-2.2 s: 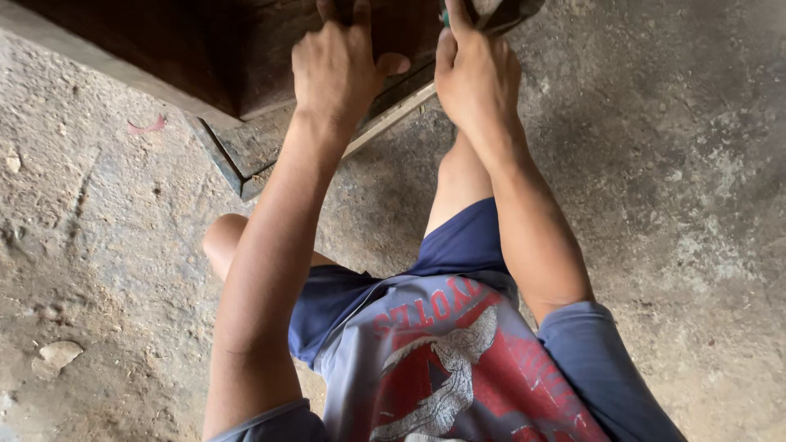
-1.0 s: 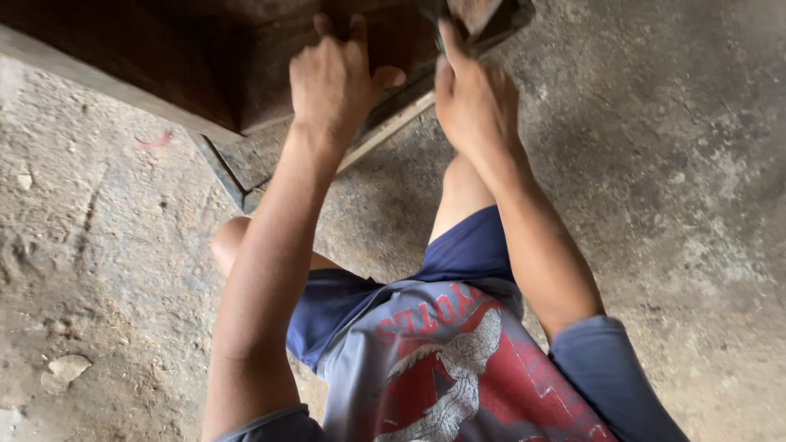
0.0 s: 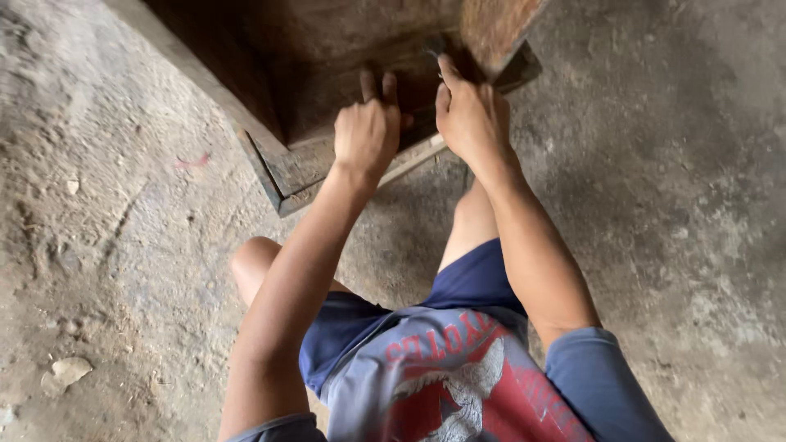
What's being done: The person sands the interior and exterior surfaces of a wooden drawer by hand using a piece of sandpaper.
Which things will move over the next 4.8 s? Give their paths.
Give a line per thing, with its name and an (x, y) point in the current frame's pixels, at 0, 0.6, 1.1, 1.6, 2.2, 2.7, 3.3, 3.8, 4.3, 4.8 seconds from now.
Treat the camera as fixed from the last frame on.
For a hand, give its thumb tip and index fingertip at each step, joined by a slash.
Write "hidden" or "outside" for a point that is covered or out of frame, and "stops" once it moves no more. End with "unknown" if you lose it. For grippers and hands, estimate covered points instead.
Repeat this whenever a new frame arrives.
reddish-brown wooden drawer: (350, 43) outside outside (433, 65) (425, 165) (341, 94) (308, 73) outside outside outside
green-handled metal scraper: (440, 64) (457, 100) outside outside (735, 232) (599, 124) (596, 72) outside outside outside
left hand: (407, 108)/(383, 64) (368, 124)/(369, 100) outside (34, 101)/(201, 179) (225, 170)/(269, 202) (168, 143)/(213, 170) (153, 164)/(201, 183) (8, 70)/(64, 110) (19, 45)/(44, 59) outside/(19, 259)
right hand: (446, 91)/(448, 55) (453, 128)/(472, 86) outside outside/(757, 77) outside/(683, 198) (651, 62)/(580, 72) (642, 32)/(573, 51) outside outside outside

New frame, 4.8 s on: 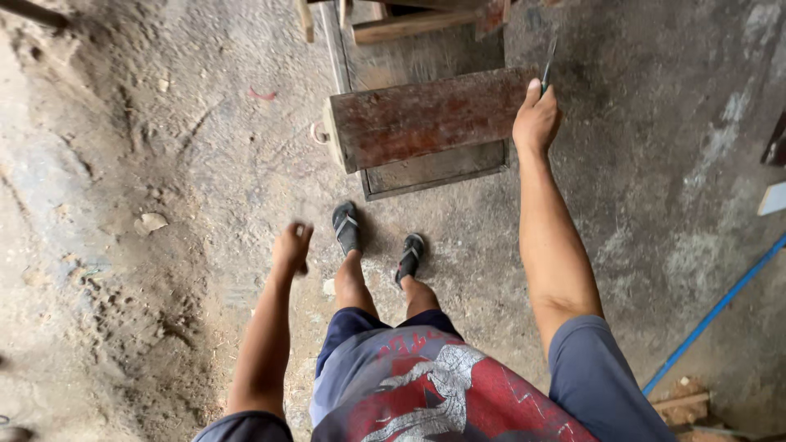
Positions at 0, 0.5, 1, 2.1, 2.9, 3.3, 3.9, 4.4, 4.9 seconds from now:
reddish-brown wooden drawer: (436, 118) (493, 106) stops
green-handled metal scraper: (548, 71) (578, 103) (688, 253) outside outside stops
folded piece of sandpaper: hidden hidden hidden hidden hidden hidden (700, 73) (654, 64) (654, 60)
left hand: (314, 222)/(306, 221) (272, 369)/(265, 372) (405, 296)/(391, 294) (518, 277)/(514, 282) outside outside (678, 85)/(657, 84) (678, 63)/(652, 63) (669, 75)/(649, 84)
right hand: (536, 80)/(536, 92) (570, 109)/(565, 116) (679, 239)/(676, 270) outside (722, 28)/(717, 22) outside (706, 90)/(656, 93) (663, 45)/(643, 52) (648, 46)/(628, 56)

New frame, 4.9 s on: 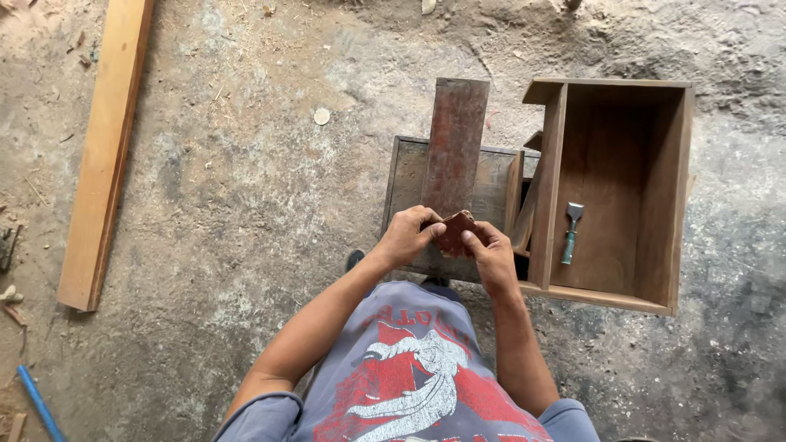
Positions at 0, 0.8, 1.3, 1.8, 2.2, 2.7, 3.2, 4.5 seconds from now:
reddish-brown wooden drawer: (456, 153) (456, 153) (456, 153) (456, 153) (456, 153) (456, 153) (456, 153) (395, 169)
folded piece of sandpaper: (456, 233) (454, 244) (472, 244) (475, 230) (471, 224) (473, 236) (463, 247) (398, 217)
left hand: (445, 229)/(442, 223) (442, 231)/(443, 231) (454, 230)/(451, 230) (462, 226)/(465, 218) (461, 218)/(462, 214) (460, 230)/(460, 228) (454, 243)/(451, 237) (373, 181)/(369, 191)
right hand: (465, 233)/(462, 227) (469, 247)/(461, 230) (471, 246)/(478, 228) (478, 243)/(509, 219) (488, 236)/(497, 223) (481, 233)/(483, 231) (468, 258)/(470, 231) (397, 224)/(421, 210)

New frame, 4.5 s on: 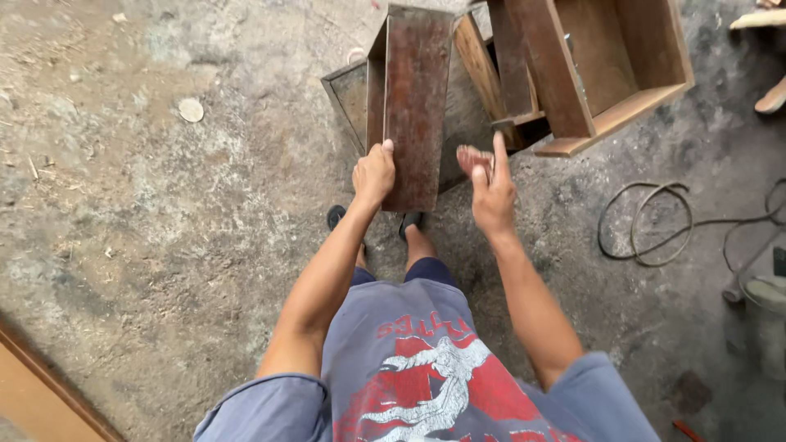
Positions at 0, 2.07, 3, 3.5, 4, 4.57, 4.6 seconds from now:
reddish-brown wooden drawer: (411, 110) (422, 74) (417, 85) (414, 91) (420, 98) (418, 80) (422, 79)
folded piece of sandpaper: (474, 161) (431, 89) (430, 75) (430, 68) (436, 130) (475, 126) (480, 125)
left hand: (389, 139)/(384, 153) (403, 19)/(403, 19) unknown
right hand: (479, 168)/(495, 137) (417, 88)/(416, 66) (432, 57)/(427, 53) (427, 87)/(422, 78) (423, 138)/(425, 116) (469, 133)/(467, 114) (473, 132)/(472, 113)

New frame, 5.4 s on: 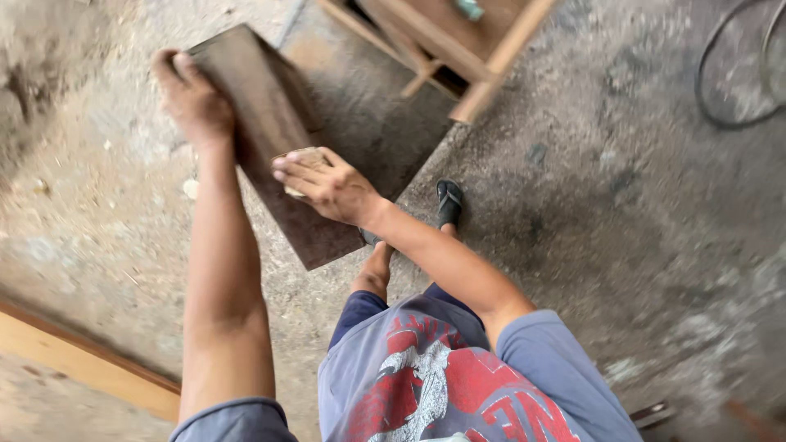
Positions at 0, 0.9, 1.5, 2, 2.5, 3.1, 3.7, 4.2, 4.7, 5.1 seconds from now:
reddish-brown wooden drawer: (276, 141) (250, 155) (240, 148) (222, 162) (225, 164) (232, 161) hidden hidden (256, 164) (259, 160)
folded piece of sandpaper: (303, 171) (204, 105) (214, 181) (221, 186) (205, 105) (216, 156) (237, 97) (212, 118) (186, 142) (216, 148)
left hand: (184, 59)/(182, 54) (167, 86)/(173, 87) (172, 99)/(171, 96) (131, 93)/(127, 83) (124, 83)/(124, 75) (141, 88)/(138, 82) unknown
right hand: (294, 197)/(277, 176) (214, 145)/(198, 124) (211, 189)/(201, 173) (214, 185)/(193, 167) (207, 128)/(184, 104) (219, 172)/(197, 148) (239, 131)/(234, 113) (243, 98)/(256, 95) (184, 151)/(173, 138) (223, 166)/(202, 151)

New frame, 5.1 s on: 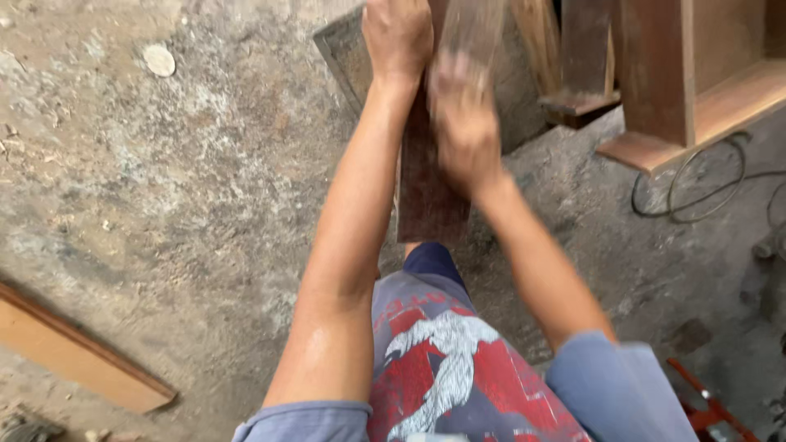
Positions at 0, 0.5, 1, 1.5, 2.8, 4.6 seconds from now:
reddish-brown wooden drawer: (442, 104) (451, 96) (454, 97) (457, 101) (450, 101) (443, 121)
folded piece of sandpaper: (459, 79) (456, 146) (457, 161) (452, 169) (439, 157) hidden
left hand: outside/(414, 6) outside outside (409, 163)/(408, 171) (385, 162)/(383, 161) (386, 166)/(387, 169)
right hand: (448, 100)/(439, 72) (440, 157)/(430, 132) (448, 184)/(439, 160) (463, 148)/(439, 140) (445, 143)/(419, 139) (442, 42)/(431, 46)

